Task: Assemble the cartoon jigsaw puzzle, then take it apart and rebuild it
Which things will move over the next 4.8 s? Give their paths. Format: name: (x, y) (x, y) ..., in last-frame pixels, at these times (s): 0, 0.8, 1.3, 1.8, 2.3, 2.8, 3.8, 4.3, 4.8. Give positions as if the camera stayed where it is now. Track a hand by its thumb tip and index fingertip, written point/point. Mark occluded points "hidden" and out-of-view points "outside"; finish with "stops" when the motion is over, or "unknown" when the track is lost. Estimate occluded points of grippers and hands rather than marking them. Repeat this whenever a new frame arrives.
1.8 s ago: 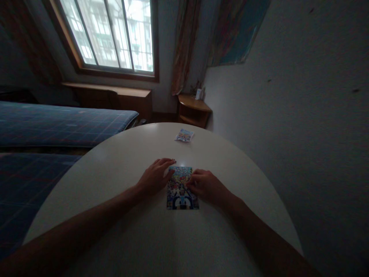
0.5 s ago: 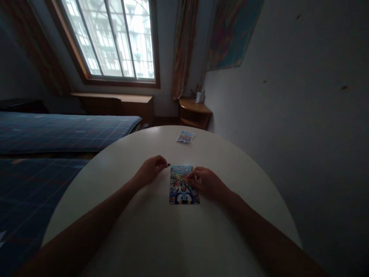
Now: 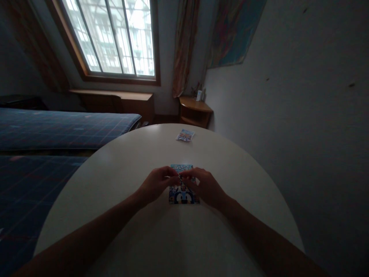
left hand: (180, 179)/(177, 179) (179, 181)/(179, 178) (174, 184)/(176, 184) (175, 185)/(179, 185) (171, 192)/(177, 188) (179, 201)/(180, 192) (180, 176)/(178, 162) (179, 165)/(173, 156) (182, 177)/(182, 162)
right hand: (183, 180)/(179, 175) (183, 180)/(183, 178) (186, 182)/(181, 180) (190, 183)/(184, 181) (192, 192)/(183, 190) (183, 202)/(181, 190) (179, 193)/(180, 167) (184, 174)/(180, 166) (185, 171)/(181, 164)

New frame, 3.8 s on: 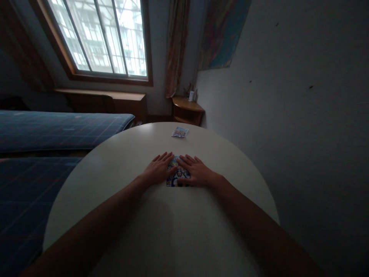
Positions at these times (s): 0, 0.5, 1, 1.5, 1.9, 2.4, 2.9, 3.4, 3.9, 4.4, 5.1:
cartoon jigsaw puzzle: (178, 172) (178, 172) (178, 172) (178, 172) (178, 172) (178, 172) (178, 172) (180, 169) (196, 152) (201, 137) (202, 138)
left hand: (177, 168)/(175, 156) (176, 159)/(170, 151) (179, 169)/(178, 156) (179, 179)/(178, 163) (178, 176)/(178, 163) (177, 171)/(178, 159) (176, 169)/(175, 158) (171, 167)/(173, 159) (172, 159)/(172, 151) (175, 157)/(173, 149) (176, 165)/(177, 155)
right hand: (178, 182)/(177, 160) (181, 166)/(177, 160) (181, 163)/(177, 158) (181, 167)/(180, 157) (179, 182)/(179, 165) (177, 186)/(179, 169) (176, 181)/(181, 162) (176, 183)/(171, 173) (192, 160)/(188, 157) (201, 142)/(197, 140) (183, 166)/(186, 155)

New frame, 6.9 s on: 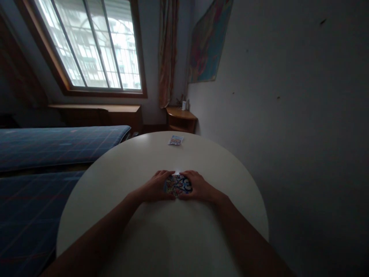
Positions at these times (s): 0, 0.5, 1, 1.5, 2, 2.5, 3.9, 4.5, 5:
cartoon jigsaw puzzle: (178, 185) (178, 185) (179, 188) (178, 188) (175, 188) (176, 185) (179, 184) (184, 182) (182, 176)
left hand: (173, 199)/(175, 172) (176, 203)/(180, 175) (177, 204)/(185, 176) (174, 195)/(176, 172) (169, 182)/(173, 180) (170, 172)/(172, 172) (177, 195)/(179, 177) (181, 182)/(182, 170) (182, 166)/(182, 166)
right hand: (180, 199)/(179, 174) (178, 204)/(177, 174) (177, 195)/(178, 180) (180, 180)/(180, 180) (181, 175)/(180, 175) (184, 171)/(180, 171) (180, 191)/(182, 173) (185, 167)/(182, 164) (178, 189)/(181, 164)

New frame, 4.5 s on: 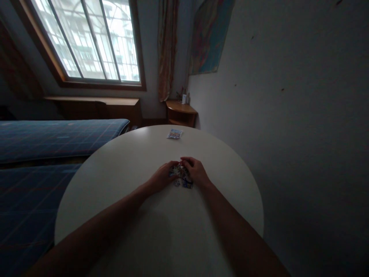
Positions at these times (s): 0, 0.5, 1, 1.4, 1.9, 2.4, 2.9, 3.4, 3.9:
left hand: (178, 175)/(179, 164) (179, 159)/(179, 159) (177, 156)/(179, 156) (176, 160)/(177, 159) (174, 161)/(178, 160) (172, 171)/(177, 168) (174, 182)/(180, 169) (180, 176)/(182, 165) (172, 181)/(172, 164)
right hand: (182, 161)/(180, 158) (174, 182)/(179, 157) (176, 174)/(179, 164) (181, 162)/(183, 166) (184, 160)/(183, 156) (171, 175)/(175, 169) (181, 162)/(182, 159) (184, 158)/(180, 158) (178, 192)/(180, 164)

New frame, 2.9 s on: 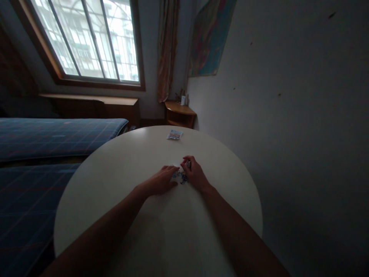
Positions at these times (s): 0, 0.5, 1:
left hand: (175, 183)/(181, 170) (181, 176)/(183, 166) (172, 181)/(173, 165)
right hand: (182, 163)/(183, 159) (185, 159)/(181, 159) (179, 192)/(181, 165)

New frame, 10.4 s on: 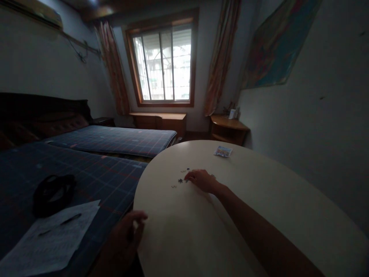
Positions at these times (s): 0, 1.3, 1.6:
cartoon jigsaw puzzle: (184, 179) (198, 177) (198, 178)
left hand: (152, 213)/(154, 207) (198, 179)/(196, 183) (186, 176)/(186, 178)
right hand: (190, 178)/(184, 180) (204, 182)/(200, 180) (205, 180)/(202, 177)

